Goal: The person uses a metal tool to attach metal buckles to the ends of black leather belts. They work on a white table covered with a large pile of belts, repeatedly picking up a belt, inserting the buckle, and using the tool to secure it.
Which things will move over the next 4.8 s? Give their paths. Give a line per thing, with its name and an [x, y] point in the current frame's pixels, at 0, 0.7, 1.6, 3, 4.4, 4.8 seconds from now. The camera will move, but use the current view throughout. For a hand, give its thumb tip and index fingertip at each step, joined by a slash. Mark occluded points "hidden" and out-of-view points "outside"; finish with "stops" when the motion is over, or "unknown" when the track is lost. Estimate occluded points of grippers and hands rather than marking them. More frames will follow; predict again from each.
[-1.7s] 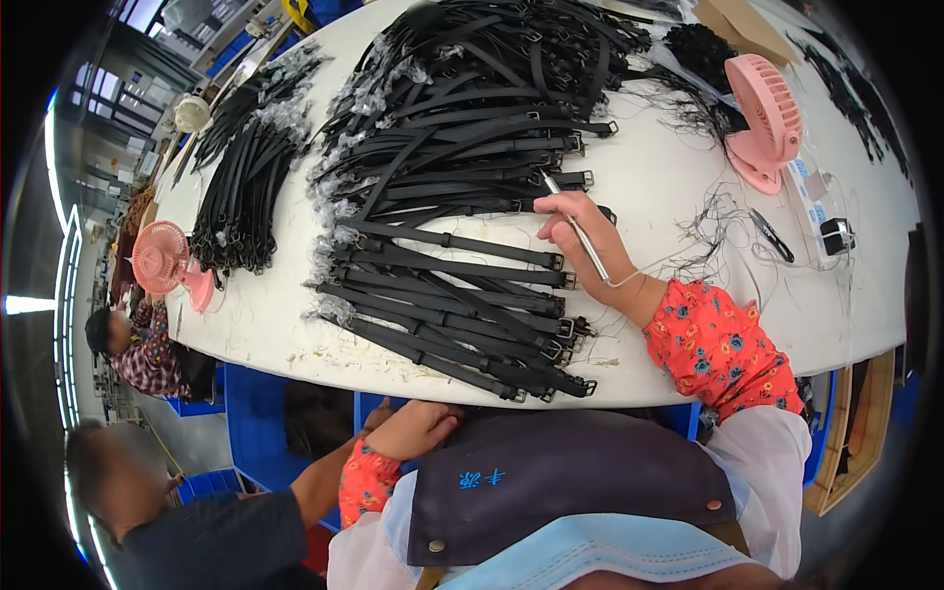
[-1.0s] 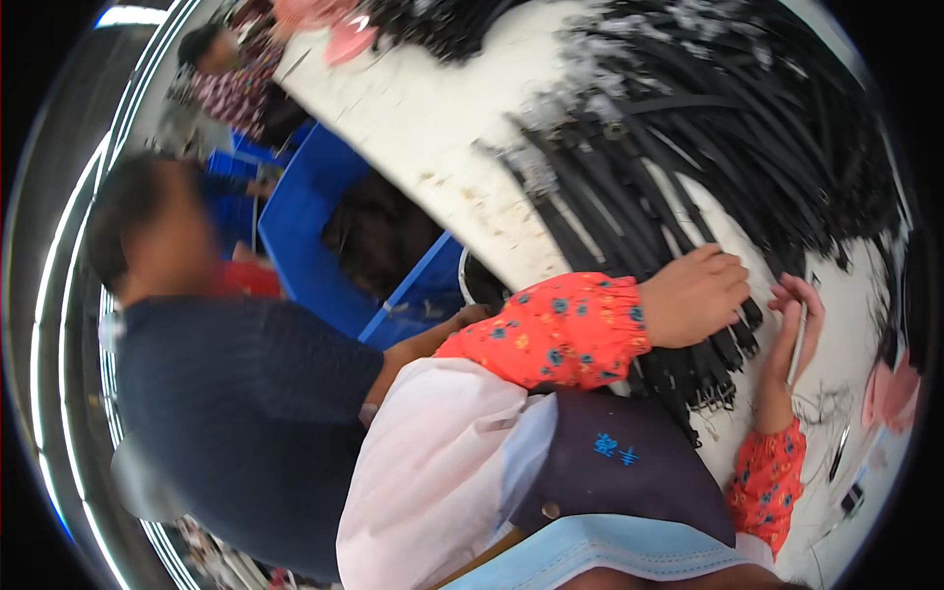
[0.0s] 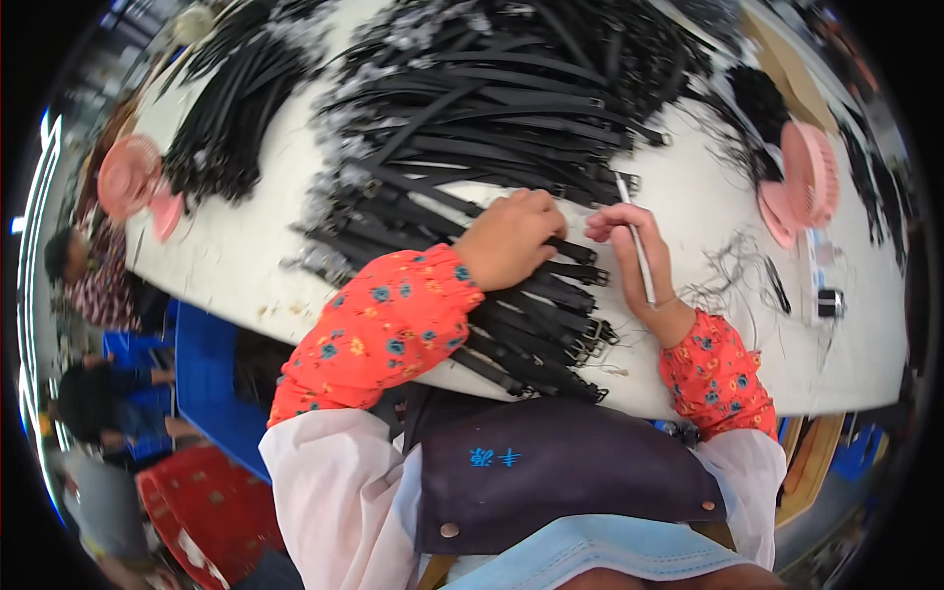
pen-shaped metal tool: [637, 243] [631, 260] [661, 275] [667, 254] [653, 251] [649, 254]
black leather belt with buckle: [462, 208] [479, 211] stops
left hand: [548, 252]/[557, 233] [559, 260]/[564, 239] [556, 264]/[564, 247] [556, 277]/[581, 259] [569, 252]/[568, 248] [572, 251]/[570, 249]
right hand: [614, 231]/[603, 213] [603, 256]/[604, 225] [615, 268]/[603, 261] [638, 242]/[617, 229] [629, 244]/[604, 261] [619, 245]/[597, 263]

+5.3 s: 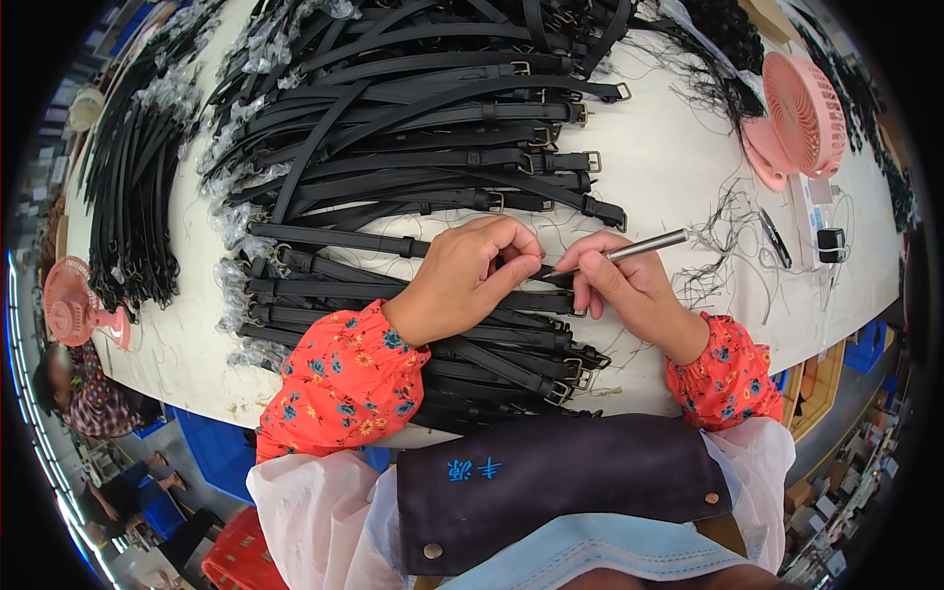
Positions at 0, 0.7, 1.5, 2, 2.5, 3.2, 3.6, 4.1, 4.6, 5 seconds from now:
pen-shaped metal tool: [622, 251] [644, 243] [621, 253] [620, 253] [651, 266] [632, 223] [628, 220] [629, 222] [599, 264] [649, 240]
black leather belt with buckle: hidden hidden hidden hidden [404, 207] [383, 199] [404, 204] [424, 231] stops
left hand: [531, 263]/[528, 256] [523, 270]/[541, 239] [520, 271]/[521, 266] [522, 271]/[520, 266] [522, 270]/[524, 262] [441, 216]/[454, 184] [470, 237]/[504, 218] [527, 257]/[544, 244] [520, 263]/[538, 229] [532, 261]/[540, 252]
right hand: [584, 252]/[560, 271] [607, 237]/[575, 257] [581, 256]/[558, 271] [579, 256]/[555, 272] [602, 250]/[580, 244] [604, 215]/[607, 198] [603, 212]/[605, 195] [607, 210]/[605, 196] [572, 276]/[571, 253] [619, 231]/[594, 217]

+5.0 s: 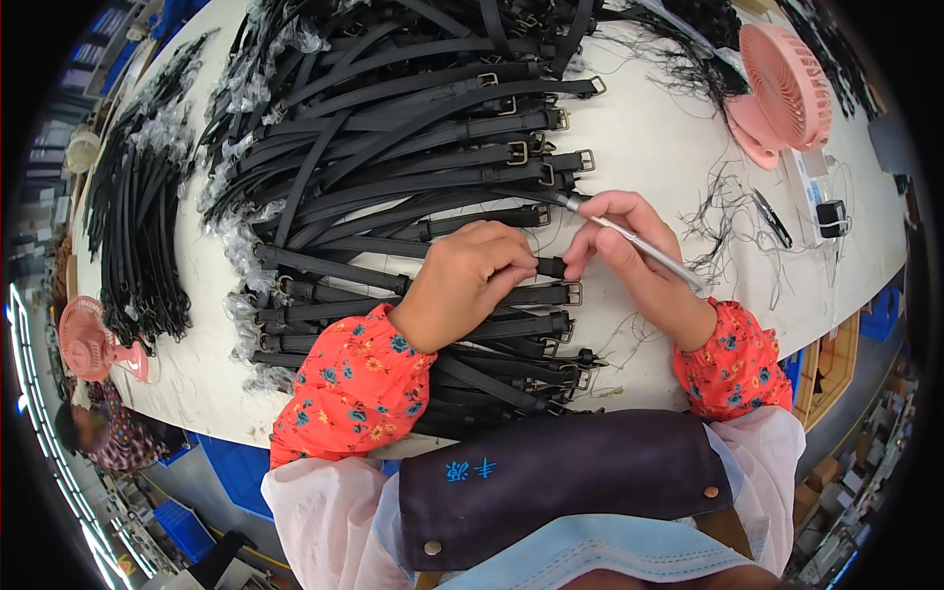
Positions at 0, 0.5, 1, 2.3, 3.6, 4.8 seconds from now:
right hand: [602, 234]/[578, 222] [578, 244]/[558, 264] [572, 245]/[555, 262] unknown

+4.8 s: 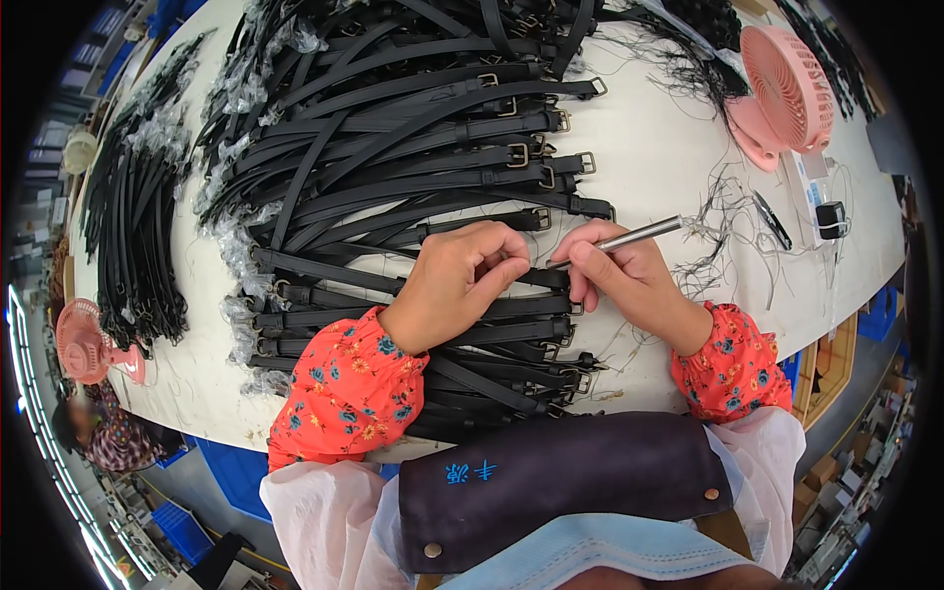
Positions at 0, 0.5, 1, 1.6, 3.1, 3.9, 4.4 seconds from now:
pen-shaped metal tool: [619, 240] [619, 241] [626, 240] [618, 242] [613, 257] [594, 303] [612, 259]
left hand: [519, 265]/[515, 263] [516, 261]/[515, 259] [505, 284]/[520, 271] [515, 274]/[515, 267] [463, 197]/[465, 200] [329, 160]/[327, 139] [482, 241]/[486, 211]
right hand: [574, 247]/[556, 265] [574, 247]/[555, 262] [580, 244]/[559, 260] [578, 245]/[557, 263] [573, 263]/[549, 269] [556, 305]/[538, 292] [576, 255]/[561, 235]

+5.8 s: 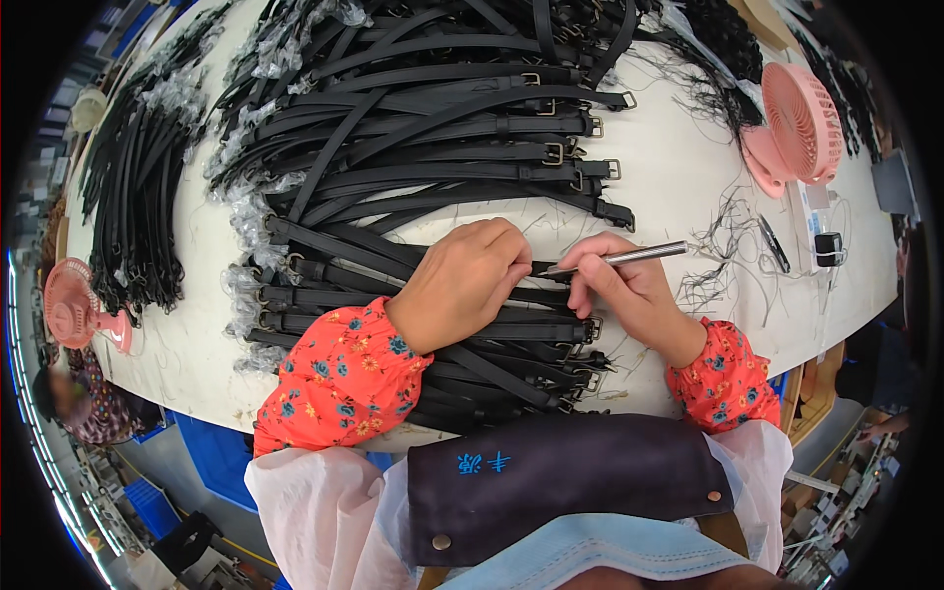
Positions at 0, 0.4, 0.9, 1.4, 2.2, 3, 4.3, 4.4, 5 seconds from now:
right hand: [583, 260]/[561, 268] [582, 258]/[560, 268] [579, 258]/[560, 268] [584, 253]/[561, 262] [605, 252]/[576, 242] [602, 247]/[573, 257] [587, 255]/[562, 269] stops

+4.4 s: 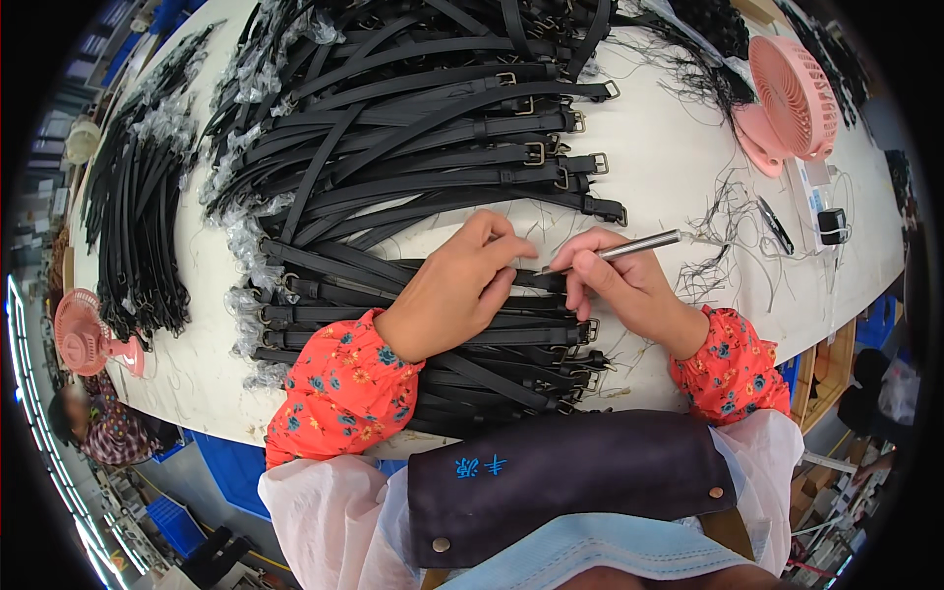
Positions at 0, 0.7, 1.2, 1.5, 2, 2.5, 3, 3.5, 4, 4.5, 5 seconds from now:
pen-shaped metal tool: [614, 251] [608, 253] [643, 252] [629, 223] [608, 265] [627, 254] [600, 252] [598, 267] [623, 239] [602, 278] [633, 245]
black leather belt with buckle: [413, 273] [413, 272] [414, 273] [396, 297] [437, 274] [437, 274] [434, 277] [388, 321] [414, 299] [422, 291] [415, 298]
black leather belt with buckle: [469, 196] [469, 196] [469, 196] [460, 203] [447, 253] [442, 233] [436, 239] [428, 256] [442, 222] stops
bunch of black belts: [438, 369] [438, 369] [438, 369] [434, 384] [449, 368] [449, 368] [449, 368] [434, 394] [437, 379] stops
left hand: [509, 268]/[517, 262] [515, 273]/[516, 268] [518, 287]/[519, 276] [493, 354]/[490, 348] [499, 271]/[491, 250] [292, 201]/[267, 225] [494, 285]/[506, 267] [491, 361]/[496, 351] [510, 328]/[513, 307] [510, 301]/[518, 293] [517, 314]/[518, 303]
right hand: [577, 254]/[554, 269] [573, 259]/[553, 276] [603, 241]/[585, 237] [603, 229]/[603, 203] [584, 284]/[581, 259] [591, 265]/[596, 238] [574, 274]/[574, 246] [571, 288]/[571, 258] [603, 239]/[601, 218] [574, 287]/[571, 269] [602, 250]/[598, 235]

